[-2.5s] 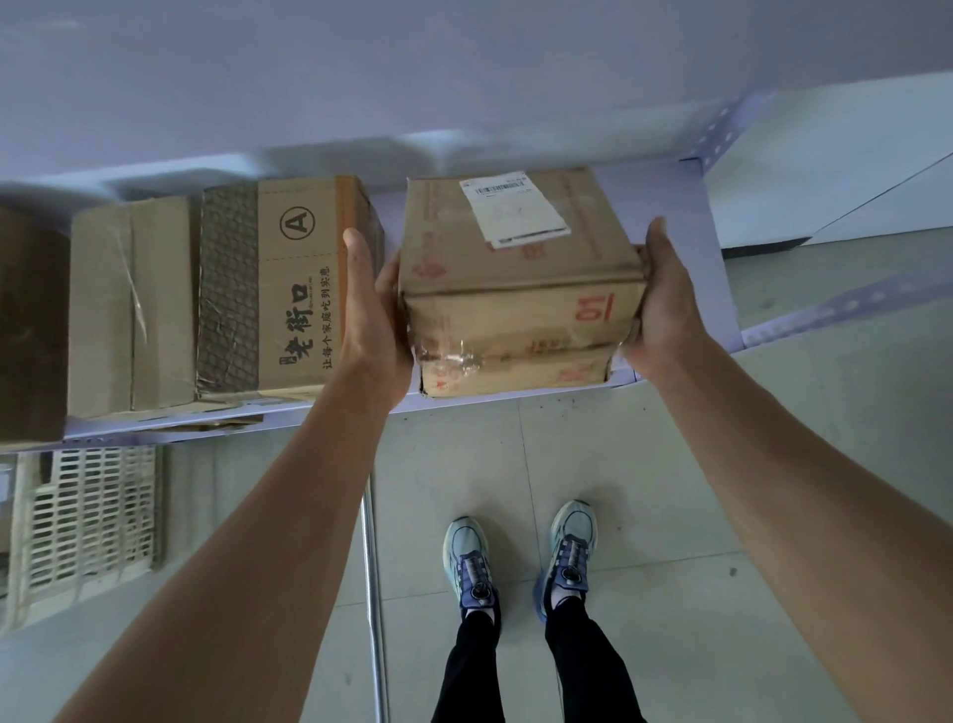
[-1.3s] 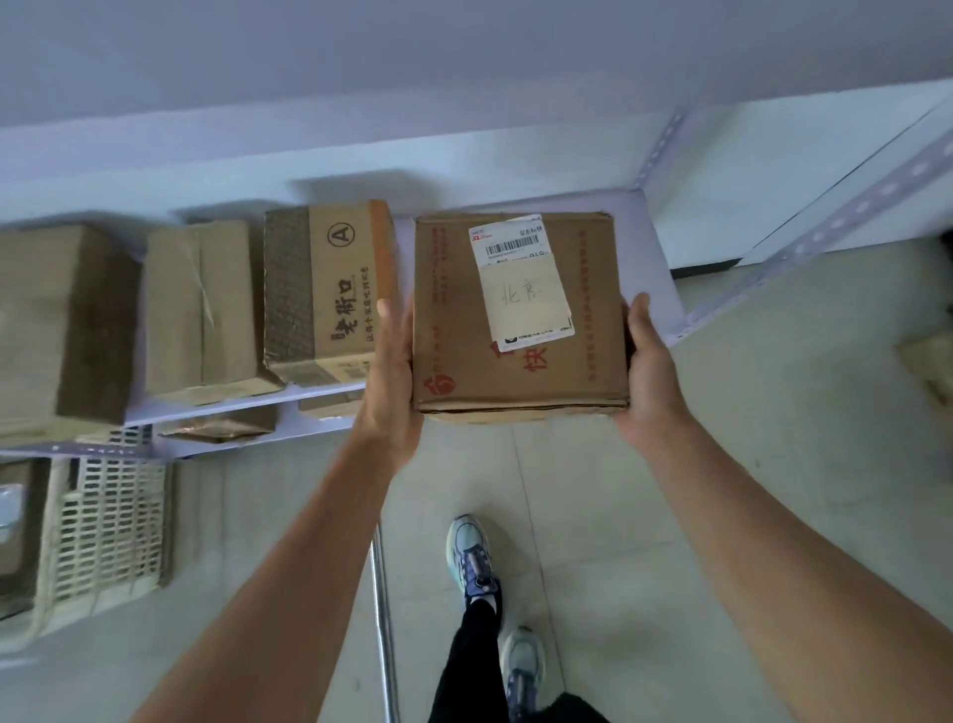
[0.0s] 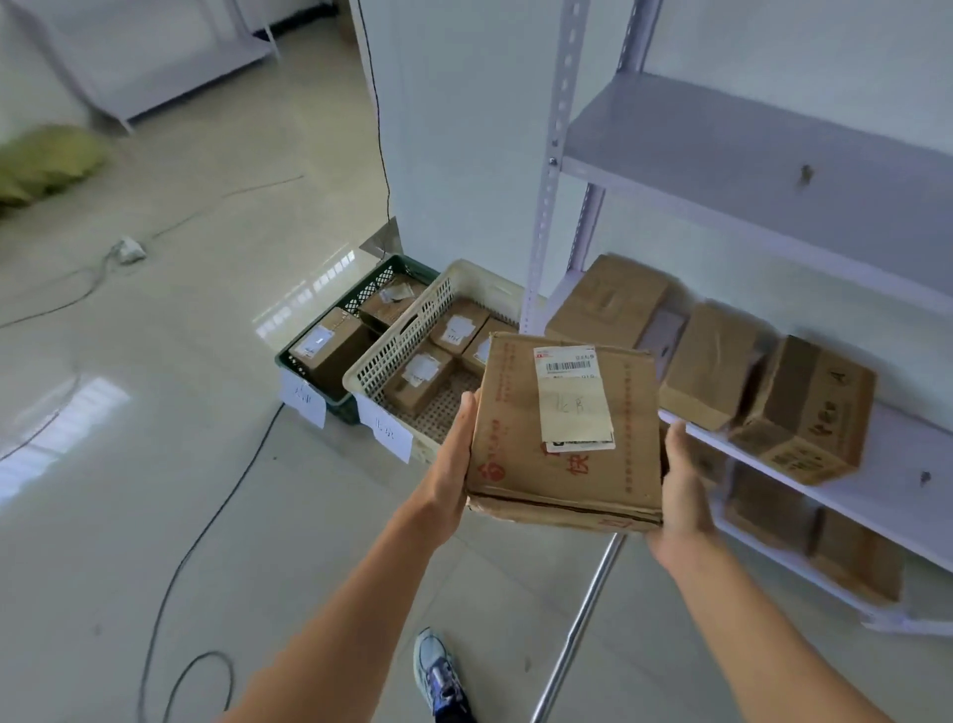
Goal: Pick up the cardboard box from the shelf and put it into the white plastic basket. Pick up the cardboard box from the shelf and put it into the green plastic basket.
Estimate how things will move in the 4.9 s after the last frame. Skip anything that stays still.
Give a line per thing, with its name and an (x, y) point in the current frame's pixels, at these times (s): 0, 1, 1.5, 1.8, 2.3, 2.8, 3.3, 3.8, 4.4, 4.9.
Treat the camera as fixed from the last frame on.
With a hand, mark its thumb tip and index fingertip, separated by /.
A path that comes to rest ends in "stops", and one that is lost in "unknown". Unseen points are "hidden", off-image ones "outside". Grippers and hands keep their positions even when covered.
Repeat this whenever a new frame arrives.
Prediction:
cardboard box with red print: (567, 431) (428, 323) (442, 362) (449, 373) (460, 378) stops
left hand: (465, 396)/(502, 386) (389, 292)/(399, 318) (416, 344)/(424, 361) (426, 352)/(431, 371) (441, 357)/(441, 374) (440, 362)/(443, 374) (451, 294)/(456, 312) (473, 233)/(491, 251) (646, 301)/(654, 324) (825, 317)/(799, 355)
right hand: (672, 422)/(613, 420) (470, 320)/(470, 344) (471, 359)/(479, 379) (475, 373)/(482, 396) (484, 383)/(490, 401) (488, 382)/(495, 401) (479, 316)/(492, 325) (512, 259)/(538, 266) (742, 369)/(761, 362) outside

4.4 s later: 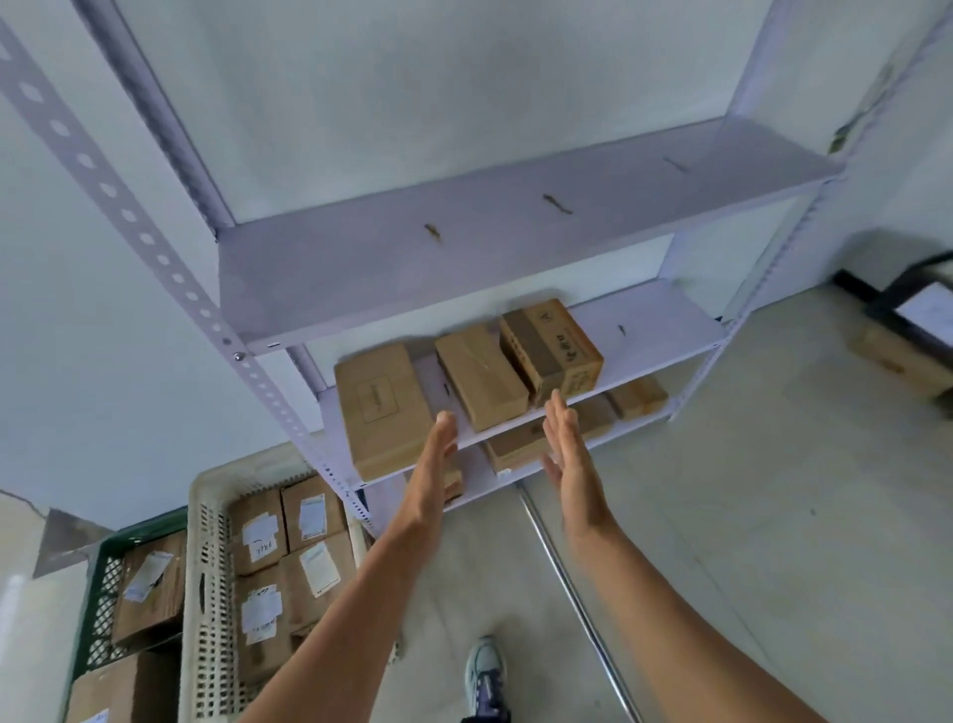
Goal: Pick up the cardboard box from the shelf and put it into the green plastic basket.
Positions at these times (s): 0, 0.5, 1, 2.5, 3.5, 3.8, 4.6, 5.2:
cardboard box with orange and dark stripes: (551, 350) (551, 350) (551, 350) (552, 331) (565, 315) (579, 337) (570, 346) (591, 342)
left hand: (446, 414)/(455, 411) (539, 319)/(539, 342) (554, 299)/(545, 330) (515, 326)/(540, 344) (517, 324)/(538, 333) (520, 326)/(534, 338) (535, 346)/(554, 340) (548, 339)/(574, 330)
right hand: (559, 414)/(547, 385) (673, 306)/(662, 304) (674, 274)/(654, 286) (585, 305)/(571, 325) (612, 297)/(591, 311) (611, 305)/(589, 324) (608, 324)/(585, 338) (633, 317)/(605, 336)

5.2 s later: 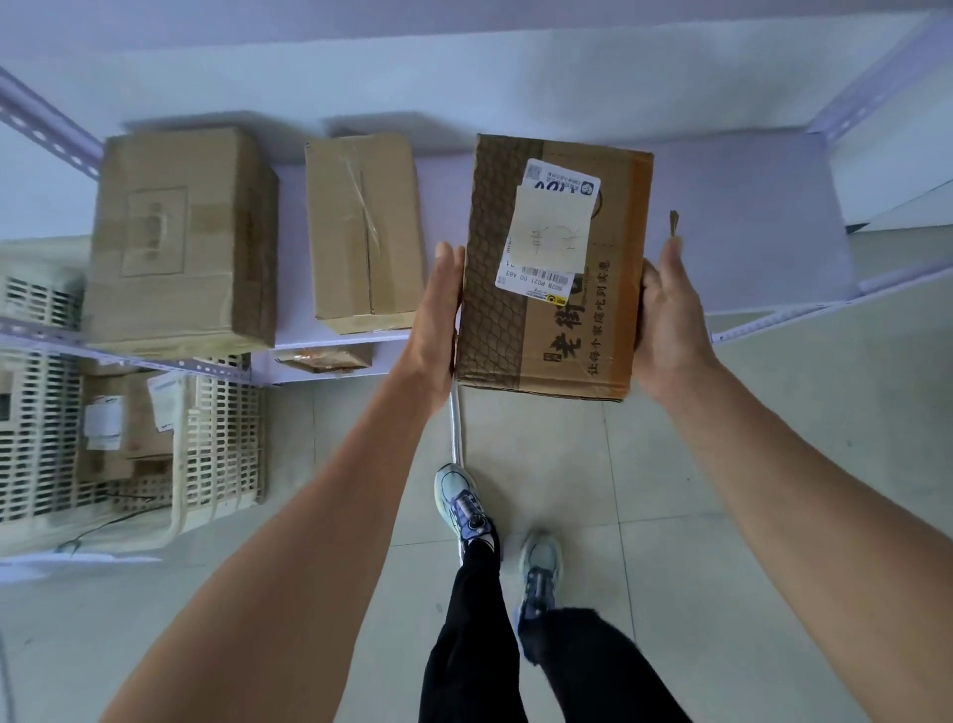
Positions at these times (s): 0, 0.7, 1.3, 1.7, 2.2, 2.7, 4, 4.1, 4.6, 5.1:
cardboard box with orange and dark stripes: (552, 268) (410, 446) outside outside outside outside outside outside outside outside
left hand: (438, 243)/(513, 238) (20, 662)/(207, 503) unknown
right hand: (670, 244)/(599, 256) (574, 409)/(465, 399) outside outside outside outside outside outside outside outside

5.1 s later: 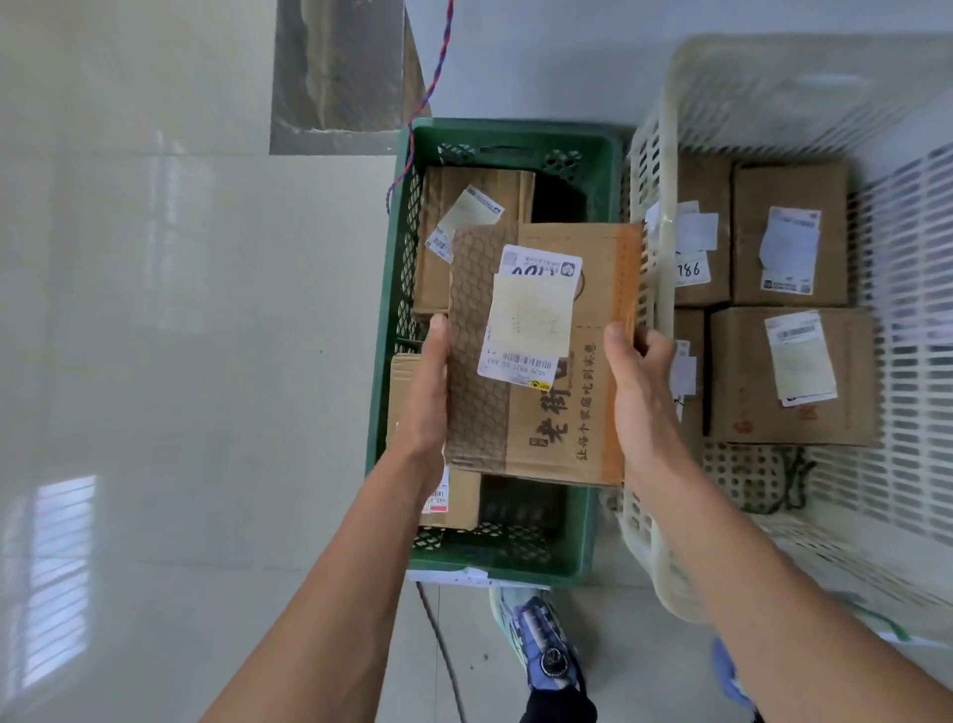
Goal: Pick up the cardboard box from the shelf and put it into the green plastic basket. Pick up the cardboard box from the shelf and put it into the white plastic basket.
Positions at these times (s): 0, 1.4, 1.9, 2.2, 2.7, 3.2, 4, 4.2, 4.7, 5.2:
cardboard box with orange and dark stripes: (539, 353) (458, 208) stops
left hand: (437, 326)/(494, 331) (395, 214)/(437, 214) unknown
right hand: (612, 323)/(617, 330) (572, 193)/(568, 206) unknown

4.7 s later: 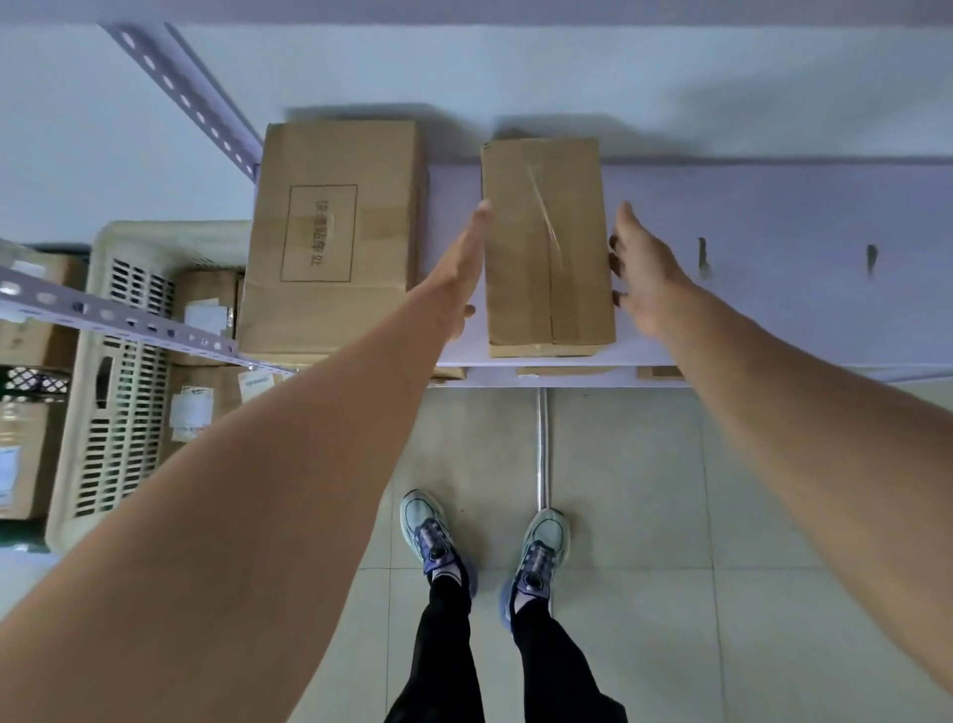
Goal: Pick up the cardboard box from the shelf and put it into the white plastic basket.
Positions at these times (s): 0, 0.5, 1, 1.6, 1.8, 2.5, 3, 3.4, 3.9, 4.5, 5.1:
narrow taped cardboard box: (546, 246) (559, 197) (568, 183) (588, 202) (574, 269) (578, 279) (568, 275) (539, 309) (346, 462) (37, 578) (77, 389)
left hand: (489, 200)/(479, 231) (460, 175)/(498, 203) (456, 203)/(507, 217) (450, 200)/(516, 216) (463, 217)/(517, 234) (483, 256)/(525, 258) (441, 270)/(502, 258) (394, 310)/(473, 286) (114, 520)/(228, 455) outside outside/(31, 384)
right hand: (615, 203)/(599, 232) (661, 186)/(607, 211) (640, 220)/(645, 238) (660, 238)/(633, 234) (689, 222)/(623, 236) (661, 269)/(625, 253) (651, 284)/(620, 264) (643, 306)/(598, 277) (440, 464)/(387, 430) (51, 575)/(111, 530) (82, 378)/(145, 367)

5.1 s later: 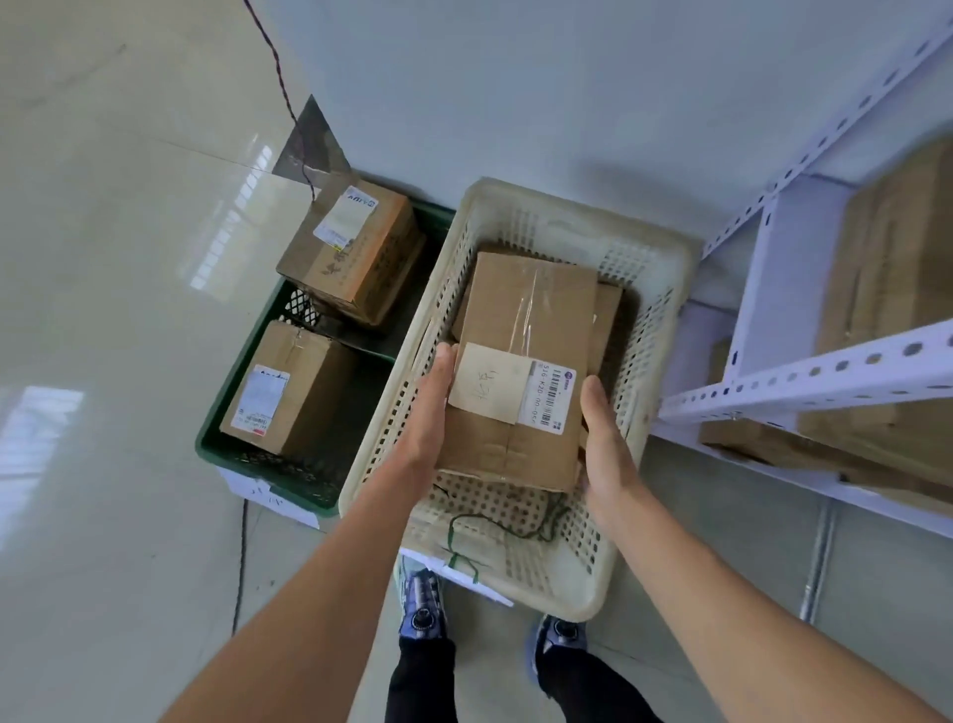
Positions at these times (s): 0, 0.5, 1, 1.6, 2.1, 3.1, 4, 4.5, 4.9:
narrow taped cardboard box: (520, 370) (502, 296) (500, 286) (498, 286) (498, 285) (500, 294) stops
left hand: (448, 336)/(493, 352) (475, 277)/(474, 294) (490, 297)/(476, 287) (485, 322)/(478, 299) (508, 345)/(478, 296) (504, 273)/(493, 267) unknown
right hand: (587, 372)/(576, 364) (536, 306)/(533, 311) (533, 295)/(525, 303) (534, 331)/(541, 327) (525, 388)/(527, 374) (596, 336)/(603, 326) unknown

